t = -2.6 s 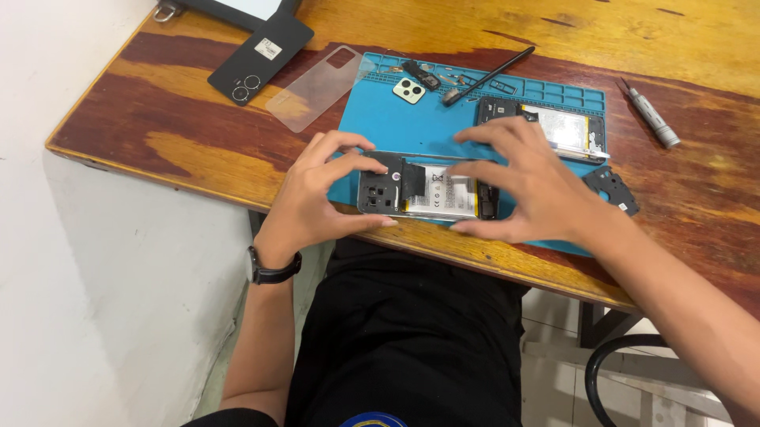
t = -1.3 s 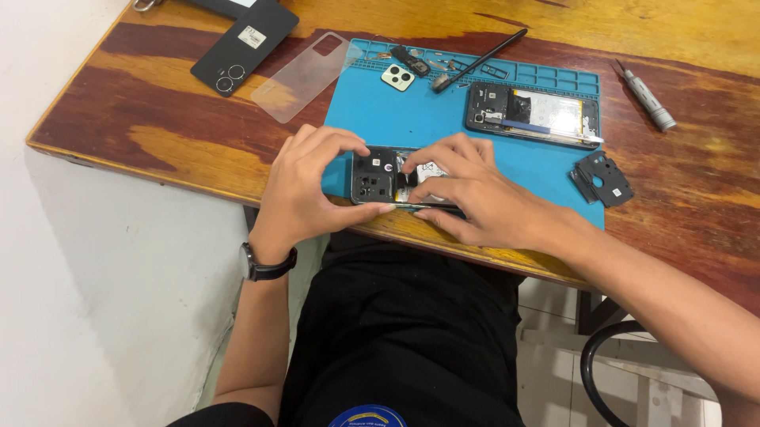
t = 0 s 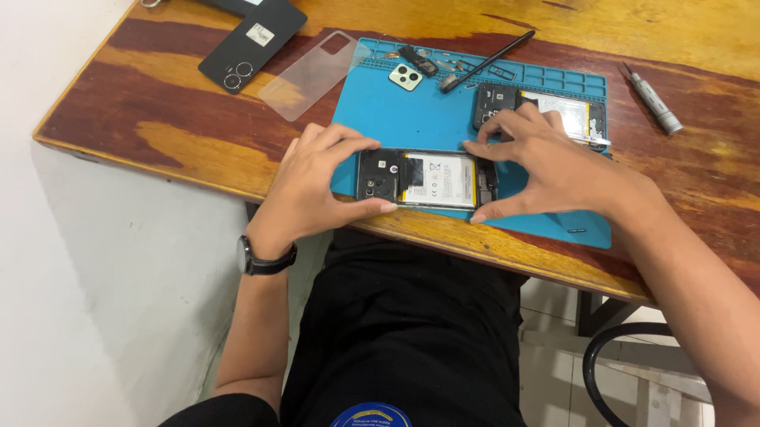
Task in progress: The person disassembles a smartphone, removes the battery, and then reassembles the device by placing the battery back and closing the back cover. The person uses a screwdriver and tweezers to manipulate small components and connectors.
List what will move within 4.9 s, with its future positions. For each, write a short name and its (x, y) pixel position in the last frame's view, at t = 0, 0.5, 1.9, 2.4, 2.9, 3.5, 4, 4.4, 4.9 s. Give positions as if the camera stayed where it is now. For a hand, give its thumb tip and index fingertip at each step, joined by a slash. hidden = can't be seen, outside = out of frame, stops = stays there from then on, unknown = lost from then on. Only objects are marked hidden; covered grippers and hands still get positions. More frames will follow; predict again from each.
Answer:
open smartphone with pale green frame: (426, 180) (427, 180) (433, 181) (443, 183) (439, 176) (451, 155) (436, 153) (436, 148) (444, 134)
left hand: (392, 212)/(375, 148) (389, 210)/(382, 147) (445, 226)/(426, 140) (448, 215)/(440, 142) (445, 215)/(443, 144) (436, 160)/(439, 145) (378, 144)/(377, 124) (373, 138)/(373, 122) (389, 164)/(379, 150)
right hand: (482, 230)/(468, 149) (480, 227)/(472, 143) (469, 219)/(458, 147) (478, 220)/(458, 154) (480, 215)/(472, 173) (501, 173)/(476, 143) (495, 167)/(487, 136) (501, 163)/(497, 147) (507, 134)/(496, 127)

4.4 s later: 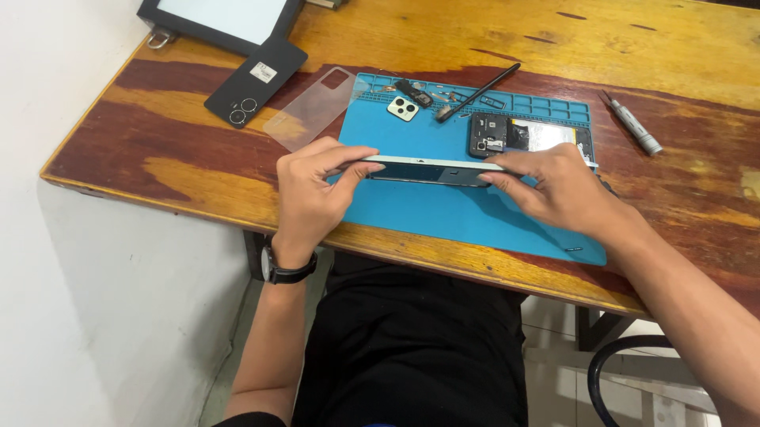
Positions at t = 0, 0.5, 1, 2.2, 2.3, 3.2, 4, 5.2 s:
open smartphone with pale green frame: (430, 170) (437, 157) (427, 155) (420, 142) (421, 142) (426, 159) (398, 167) (411, 171)
left hand: (372, 162)/(372, 148) (387, 186)/(377, 173) (375, 167)/(371, 173) (365, 150)/(366, 141) (366, 149)/(366, 141) (379, 157)/(366, 119) (391, 174)/(363, 125) (399, 166)/(376, 135)
right hand: (490, 181)/(486, 166) (494, 154)/(483, 149) (484, 164)/(477, 160) (457, 199)/(464, 120) (455, 196)/(460, 122) (465, 175)/(469, 157) (438, 210)/(436, 166) (466, 164)/(452, 134)

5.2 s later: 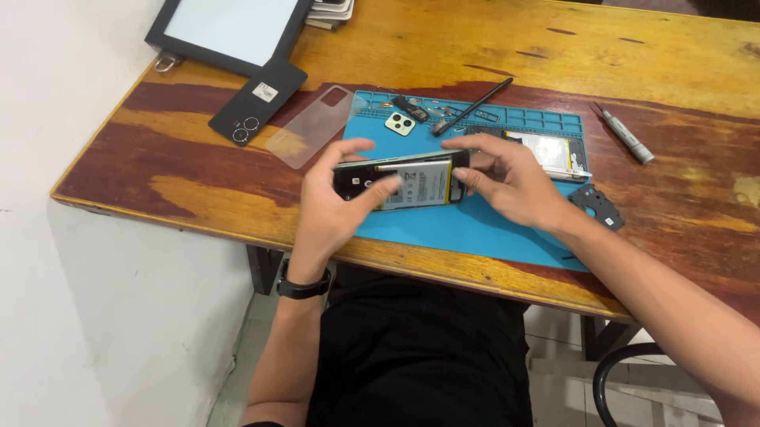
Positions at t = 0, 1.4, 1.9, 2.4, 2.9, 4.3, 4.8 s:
open smartphone with pale green frame: (404, 181) (397, 194) (398, 189) (410, 185) (431, 193) (432, 217) (416, 217)
left hand: (391, 177)/(369, 147) (372, 181)/(372, 182) (369, 173)/(369, 171) (418, 205)/(395, 156) (462, 236)/(439, 157) (431, 216)/(429, 205) (421, 222)/(416, 192)
right hand: (457, 174)/(442, 145) (465, 178)/(457, 171) (460, 176)/(449, 166) (466, 158)/(449, 158) (463, 156)/(447, 164) (444, 218)/(455, 192) (435, 226)/(438, 198)

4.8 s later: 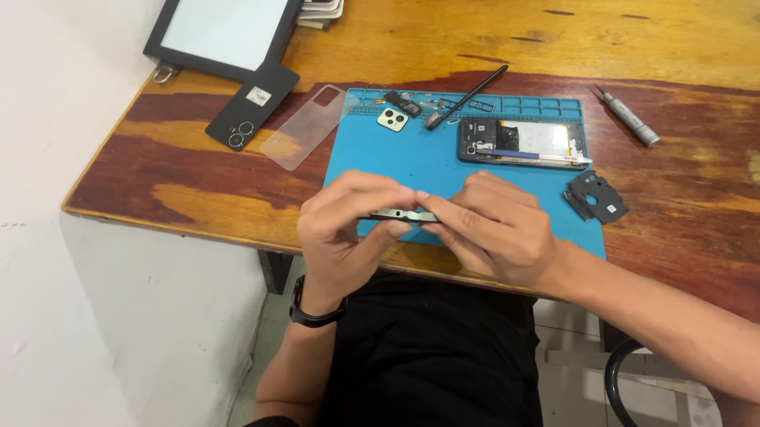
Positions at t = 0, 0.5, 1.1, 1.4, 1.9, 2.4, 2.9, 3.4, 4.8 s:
open smartphone with pale green frame: (404, 216) (397, 195) (389, 194) (394, 202) (419, 202) (425, 203) (393, 189) (395, 190) (392, 210)
left hand: (409, 221)/(401, 191) (352, 167)/(355, 159) (344, 175)/(345, 170) (378, 203)/(378, 176) (386, 193)/(409, 183) (422, 195)/(435, 190) (449, 199)/(457, 186) (439, 189)/(446, 176) (381, 204)/(380, 189)
right hand: (426, 224)/(423, 195) (423, 208)/(422, 178) (426, 218)/(439, 202) (421, 222)/(432, 205) (446, 215)/(491, 212) (442, 209)/(489, 212) (454, 213)/(478, 209) (457, 214)/(488, 212) (427, 230)/(424, 201)

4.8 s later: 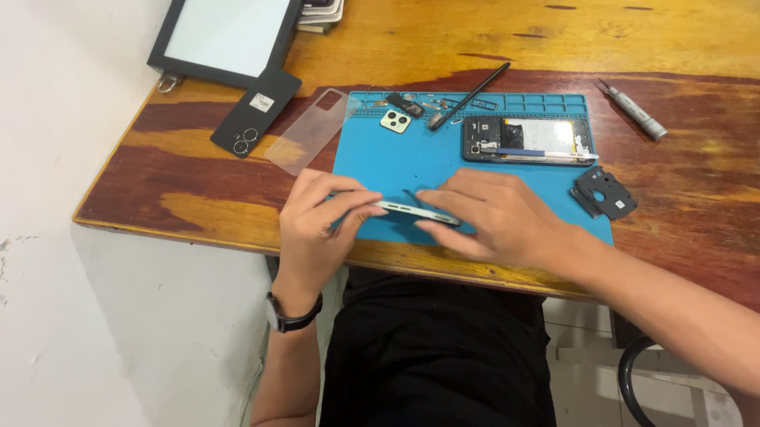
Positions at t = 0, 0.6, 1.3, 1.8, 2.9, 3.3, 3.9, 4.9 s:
open smartphone with pale green frame: (392, 209) (403, 203) (398, 188) (397, 184) (410, 177) (411, 191) (399, 197) (410, 195)
left hand: (381, 204)/(379, 189) (388, 200)/(398, 195) (430, 193)/(433, 175) (421, 177)/(440, 165) (437, 176)/(451, 163) (421, 221)/(412, 199) (427, 232)/(415, 185) (413, 229)/(398, 180)
right hand: (428, 228)/(425, 198) (426, 214)/(411, 188) (453, 208)/(438, 183) (453, 185)/(447, 172) (444, 191)/(460, 189) (475, 206)/(450, 193) (480, 200)/(449, 192) (490, 194)/(470, 182)

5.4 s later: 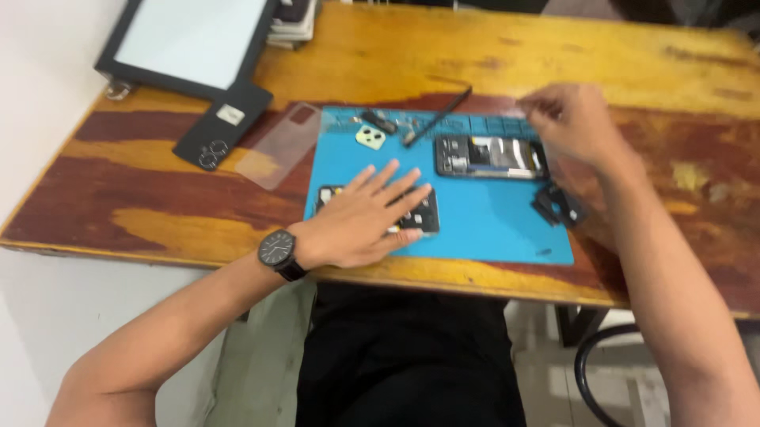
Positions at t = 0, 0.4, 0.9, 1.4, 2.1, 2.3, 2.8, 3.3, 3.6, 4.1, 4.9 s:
open black smartphone: (492, 157) (490, 186) (487, 166) (515, 167) (533, 178) (539, 173) stops
thin black brush: (437, 116) (452, 134) (408, 102) (383, 104) (378, 103) (412, 103) (373, 121) (383, 124) (367, 121) stops
silver precision screwdriver: (557, 135) (557, 135) (557, 135) (557, 135) (557, 135) (557, 135) (557, 135) (551, 93) (502, 93) (468, 103) (380, 136)
left hand: (414, 245)/(424, 192) (437, 149)/(415, 130) (401, 101)/(396, 104) (367, 104)/(363, 103) (361, 99)/(358, 96) (377, 105)/(376, 103) (347, 117)/(346, 109) (362, 114)/(359, 107) (439, 148)/(433, 143) (440, 143)/(429, 143) (435, 123)/(428, 145)
right hand: (528, 113)/(519, 102) (486, 162)/(476, 147) (490, 192)/(482, 141) (515, 194)/(504, 144) (509, 155)/(516, 119) (499, 142)/(502, 119) (574, 116)/(597, 123) (552, 92)/(568, 92) (515, 90)/(528, 79) (499, 93)/(515, 81) (467, 107)/(487, 77)

